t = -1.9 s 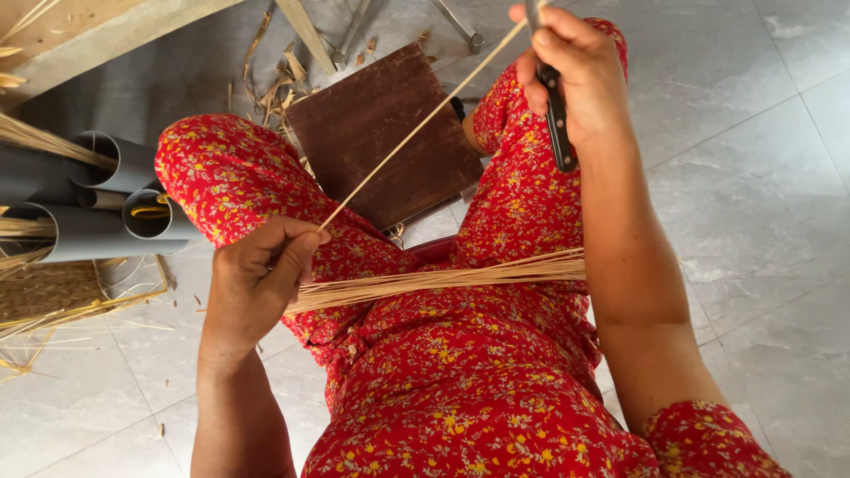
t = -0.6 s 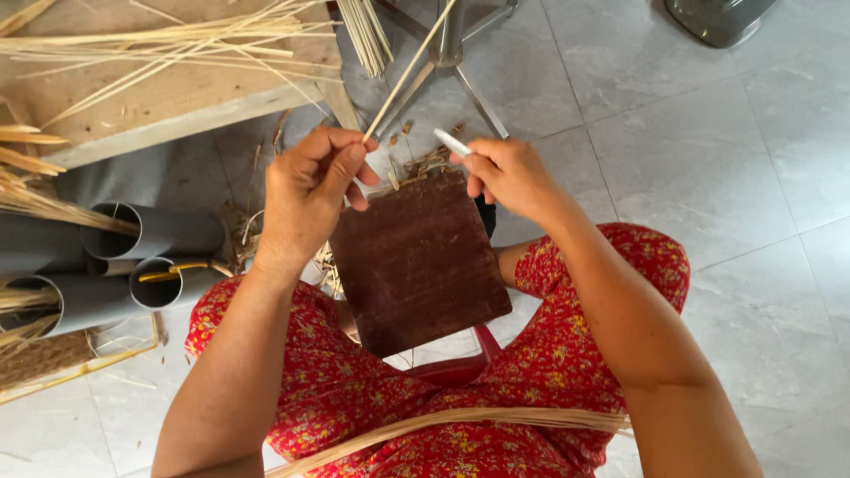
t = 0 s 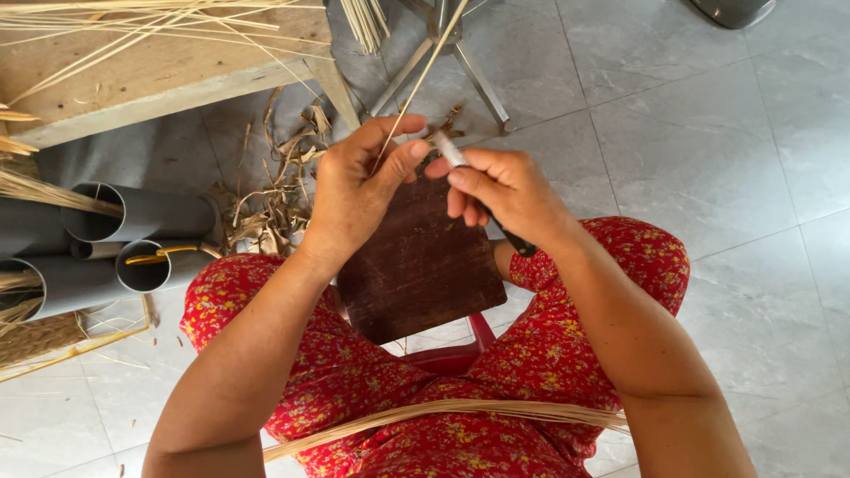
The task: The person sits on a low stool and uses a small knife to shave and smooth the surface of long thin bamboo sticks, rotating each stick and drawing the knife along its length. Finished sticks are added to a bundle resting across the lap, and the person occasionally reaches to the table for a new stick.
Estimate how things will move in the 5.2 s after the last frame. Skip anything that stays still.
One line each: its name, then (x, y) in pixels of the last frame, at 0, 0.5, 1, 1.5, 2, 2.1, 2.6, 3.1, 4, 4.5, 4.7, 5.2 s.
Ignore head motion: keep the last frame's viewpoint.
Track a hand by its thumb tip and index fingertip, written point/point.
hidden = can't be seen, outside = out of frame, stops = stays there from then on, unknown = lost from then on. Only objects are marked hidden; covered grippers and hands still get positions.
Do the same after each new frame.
small black-handled knife: (481, 194) (456, 193) (449, 187) (463, 193) (467, 187) (482, 174) (460, 192) (507, 162) (524, 155) (525, 158) (577, 125) (521, 166)
long thin bamboo stick: (428, 66) (450, 82) (414, 60) (518, 87) (516, 92) (529, 90) (518, 92) (539, 96) (537, 97) (539, 98) (540, 96) (526, 102)
left hand: (419, 148)/(420, 127) (433, 165)/(426, 163) (398, 138)/(400, 140) (414, 171)/(430, 176) (417, 173)/(425, 173) (417, 175)/(425, 175) (424, 173)/(428, 166) (420, 178)/(422, 173) (422, 174)/(425, 169) (423, 180)/(427, 177) (421, 180)/(427, 174) (420, 177)/(417, 169)
right hand: (452, 173)/(431, 174) (427, 192)/(420, 192) (438, 200)/(422, 192) (457, 178)/(434, 131) (462, 172)/(441, 140) (475, 160)/(454, 130) (456, 183)/(434, 146) (501, 150)/(477, 123) (517, 145)/(501, 103) (522, 140)/(504, 105) (571, 116)/(559, 75) (509, 150)/(492, 109)

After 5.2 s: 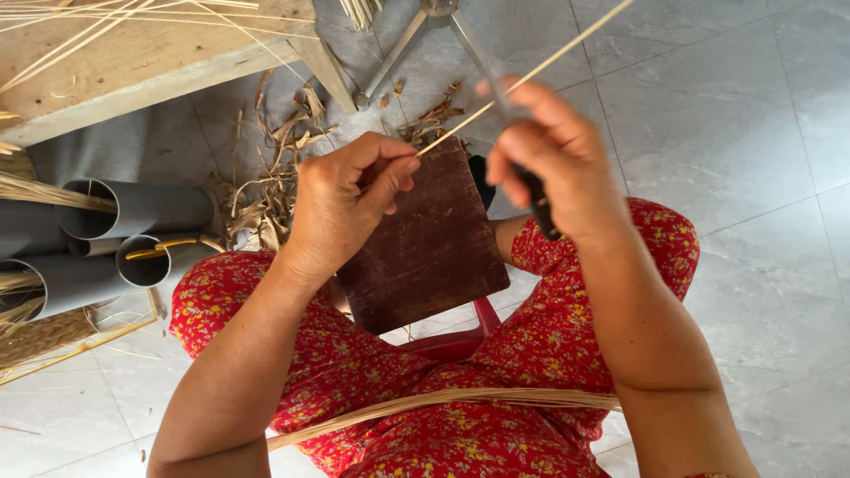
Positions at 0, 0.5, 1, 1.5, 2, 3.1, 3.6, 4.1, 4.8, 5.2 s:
small black-handled knife: (521, 149) (545, 128) (465, 183) (505, 157) (466, 184) (571, 115) (566, 123) (498, 156) (582, 117) (529, 138)
long thin bamboo stick: (525, 78) (536, 80) (549, 78) (542, 81) (546, 84) (544, 90) (538, 89) (527, 90) (498, 73) (520, 84)
left hand: (414, 164)/(412, 156) (416, 173)/(414, 167) (421, 169)/(427, 166) (412, 174)/(418, 176) (415, 176)/(421, 175) (388, 187)/(401, 181) (377, 180)/(386, 179) (378, 182)/(387, 183) (357, 169)/(365, 172) (355, 178)/(364, 177)
right hand: (507, 132)/(489, 87) (542, 112)/(524, 74) (455, 176)/(432, 137) (496, 139)/(469, 115) (456, 169)/(432, 133) (570, 95)/(551, 66) (563, 103)/(547, 71) (488, 144)/(464, 114) (580, 98)/(586, 33) (516, 115)/(500, 83)

